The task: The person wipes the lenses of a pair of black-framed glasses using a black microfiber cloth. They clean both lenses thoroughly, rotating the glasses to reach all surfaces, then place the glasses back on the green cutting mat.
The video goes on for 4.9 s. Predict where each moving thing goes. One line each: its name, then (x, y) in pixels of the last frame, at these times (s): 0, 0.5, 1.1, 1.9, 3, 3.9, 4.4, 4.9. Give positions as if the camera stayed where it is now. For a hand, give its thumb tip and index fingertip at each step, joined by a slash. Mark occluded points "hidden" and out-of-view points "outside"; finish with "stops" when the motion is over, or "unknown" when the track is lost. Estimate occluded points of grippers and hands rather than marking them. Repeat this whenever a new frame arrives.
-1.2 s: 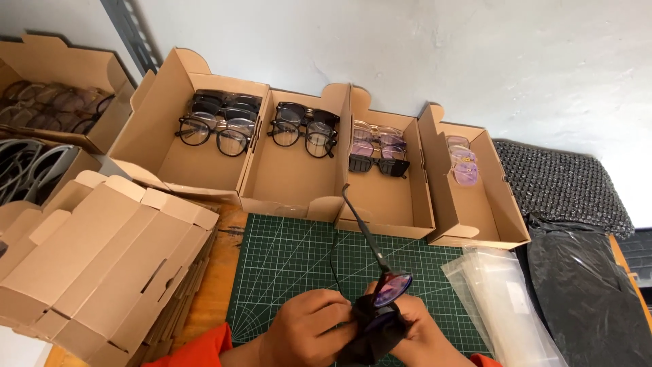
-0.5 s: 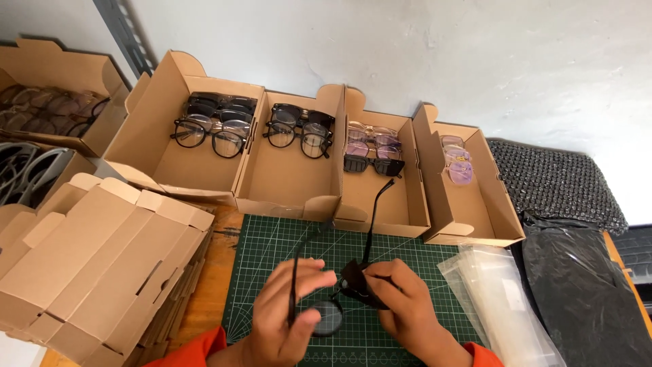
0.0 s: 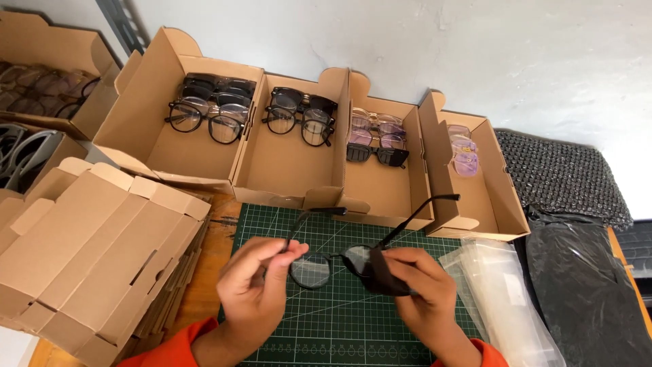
black-framed glasses: (335, 259) (351, 273) (355, 275) (361, 279) (360, 295) (365, 305) (366, 303) (361, 301)
black microfiber cloth: (384, 274) (390, 259) (391, 251) (391, 250) (460, 249) (471, 266) (476, 264) (477, 261)
left hand: (287, 255)/(288, 245) (325, 292)/(324, 277) (331, 297)/(331, 288) (339, 313)/(338, 299) (338, 305)/(335, 294) stops
right hand: (391, 270)/(380, 263) (397, 257)/(397, 273) (406, 252)/(393, 255) (399, 253)/(385, 255) (469, 258)/(450, 249) (485, 264)/(488, 299) (489, 267)/(477, 283) (487, 264)/(478, 279)

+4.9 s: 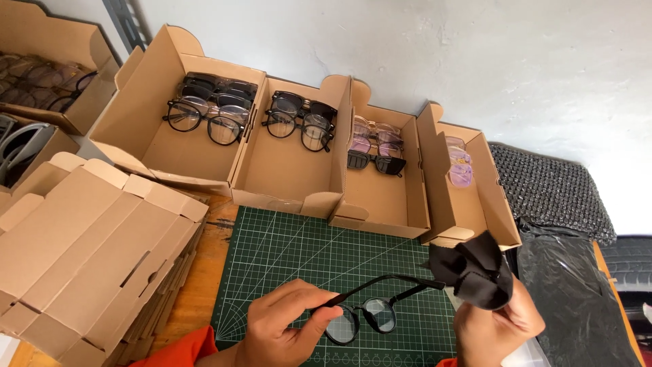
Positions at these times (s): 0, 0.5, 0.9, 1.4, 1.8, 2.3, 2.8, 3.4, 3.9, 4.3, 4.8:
black-framed glasses: (359, 307) (354, 294) (360, 280) (347, 276) (345, 272) (340, 278) (338, 272) (349, 317) (339, 259) (337, 244) (337, 244)
black microfiber cloth: (473, 270) (499, 283) (371, 332) (395, 340) (419, 331) (420, 324) (378, 351) (472, 328) (431, 264) (390, 287) (395, 286)
left hand: (338, 309)/(334, 296) (333, 305)/(331, 293) (348, 327)/(350, 314) (355, 332)/(350, 325) (360, 335)/(351, 325) (360, 337)/(351, 326) (356, 345)/(341, 335) (301, 250)/(323, 226) (274, 241)/(290, 227) stops
right hand: (483, 273)/(473, 288) (526, 298)/(527, 275) (368, 331)/(352, 294) (407, 331)/(374, 320) (438, 319)/(400, 317) (430, 314)/(404, 309) (358, 343)/(348, 337) (467, 339)/(444, 336) (450, 265)/(408, 245) (393, 281)/(389, 269) (413, 256)/(405, 275)

